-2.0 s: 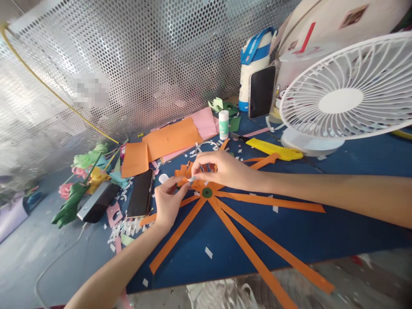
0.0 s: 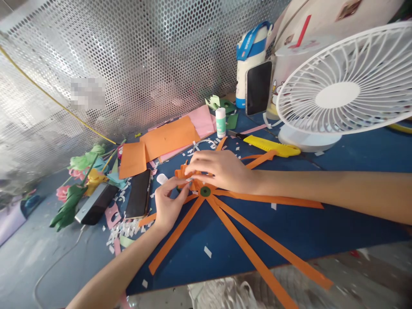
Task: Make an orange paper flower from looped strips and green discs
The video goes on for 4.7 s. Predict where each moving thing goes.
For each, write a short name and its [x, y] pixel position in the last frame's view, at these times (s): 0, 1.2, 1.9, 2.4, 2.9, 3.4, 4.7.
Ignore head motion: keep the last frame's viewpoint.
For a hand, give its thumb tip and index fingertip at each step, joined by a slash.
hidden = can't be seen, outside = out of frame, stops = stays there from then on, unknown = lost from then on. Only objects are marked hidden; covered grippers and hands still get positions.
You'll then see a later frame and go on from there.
right hand: [192, 175]/[189, 175] [193, 179]/[195, 181] [196, 171]/[201, 176] [196, 175]/[198, 178] [198, 168]/[194, 174] [196, 175]/[195, 177] [199, 173]/[191, 175]

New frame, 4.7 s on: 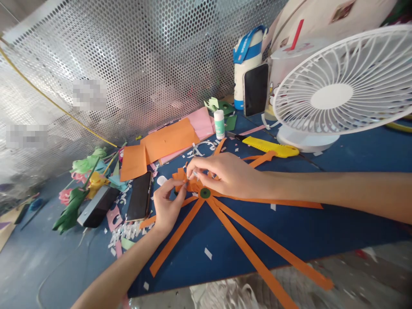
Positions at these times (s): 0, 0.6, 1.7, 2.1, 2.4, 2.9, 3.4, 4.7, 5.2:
left hand: [185, 184]/[187, 186] [189, 186]/[192, 188] [188, 188]/[193, 187] [179, 183]/[187, 174] [179, 182]/[185, 176] [189, 185]/[193, 183] [193, 189]/[195, 190] [195, 191]/[196, 176] [199, 192]/[195, 175]
right hand: [198, 175]/[190, 177] [192, 180]/[192, 181] [190, 181]/[193, 190] [194, 178]/[195, 187] [207, 178]/[192, 180] [209, 181]/[197, 167] [199, 172]/[194, 172] [199, 181]/[202, 185] [196, 182]/[206, 184]

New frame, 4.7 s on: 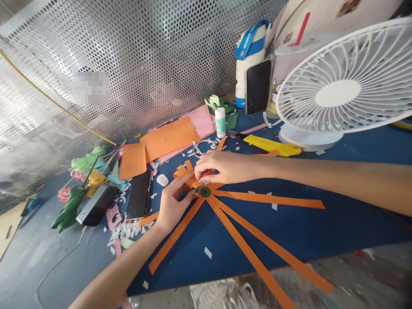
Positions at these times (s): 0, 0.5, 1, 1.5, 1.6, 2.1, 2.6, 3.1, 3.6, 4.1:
left hand: [196, 190]/[197, 175] [199, 191]/[195, 174] [199, 192]/[195, 175] [200, 193]/[195, 176] [200, 192]/[195, 176] [200, 192]/[195, 177] [200, 191]/[193, 175] [192, 184]/[186, 167] [190, 184]/[195, 182] [193, 186]/[196, 181]
right hand: [199, 180]/[202, 184] [197, 181]/[206, 183] [199, 182]/[203, 181] [195, 179]/[204, 180] [195, 178]/[204, 179] [197, 176]/[203, 179] [196, 179]/[203, 182] [200, 157]/[192, 155] [218, 152]/[218, 157] [202, 152]/[205, 158]

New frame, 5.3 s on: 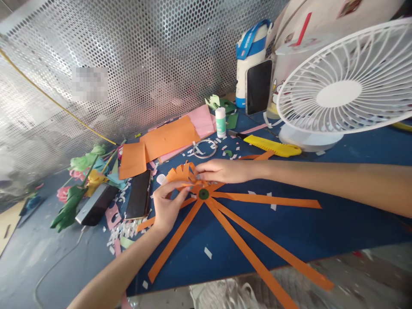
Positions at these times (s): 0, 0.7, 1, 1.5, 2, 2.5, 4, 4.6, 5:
orange paper strip flower with green centre: [203, 194] [202, 196] [201, 197] [202, 193] [199, 186] stops
thin white tape roll: [205, 149] [198, 149] [208, 167] [198, 155] [198, 152] [201, 149] [205, 155] stops
left hand: [188, 186]/[190, 185] [189, 185]/[190, 184] [190, 183]/[192, 182] [191, 167]/[193, 157] [193, 169]/[198, 165] [193, 169]/[197, 166] [198, 172]/[200, 171] stops
right hand: [196, 174]/[196, 180] [205, 148]/[201, 145] [210, 173]/[202, 171] [204, 167]/[187, 149] [204, 166]/[192, 155] [203, 162]/[203, 164] [202, 162]/[206, 166] stops

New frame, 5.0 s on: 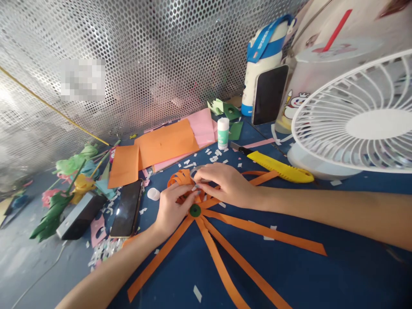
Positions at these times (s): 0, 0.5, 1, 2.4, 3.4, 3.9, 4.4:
thin white tape roll: [204, 177] [205, 175] [205, 174] [208, 159] stops
left hand: [194, 190]/[199, 192] [191, 194]/[198, 195] [193, 201]/[202, 194] [199, 198]/[200, 201] [194, 198]/[199, 199] [195, 198]/[199, 200] [196, 198]/[199, 202]
right hand: [199, 182]/[202, 187] [201, 185]/[203, 192] [205, 188]/[209, 192] [201, 189]/[201, 193] stops

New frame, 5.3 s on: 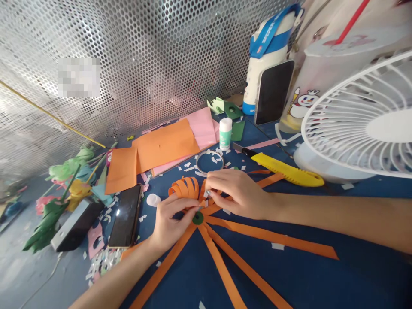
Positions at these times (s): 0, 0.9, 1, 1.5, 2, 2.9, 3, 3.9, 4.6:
left hand: [195, 203]/[201, 206] [193, 203]/[198, 207] [193, 203]/[197, 207] [191, 199]/[194, 202] [193, 203]/[198, 202] [186, 202]/[198, 191] [188, 205]/[199, 192] [189, 199]/[192, 192] [196, 205]/[199, 193]
right hand: [210, 189]/[213, 197] [211, 186]/[214, 195] [210, 188]/[213, 197] [213, 173]/[203, 179] [202, 201]/[197, 198] [204, 191]/[206, 200] [206, 194]/[209, 204] [204, 193]/[204, 200] [205, 198]/[208, 202]

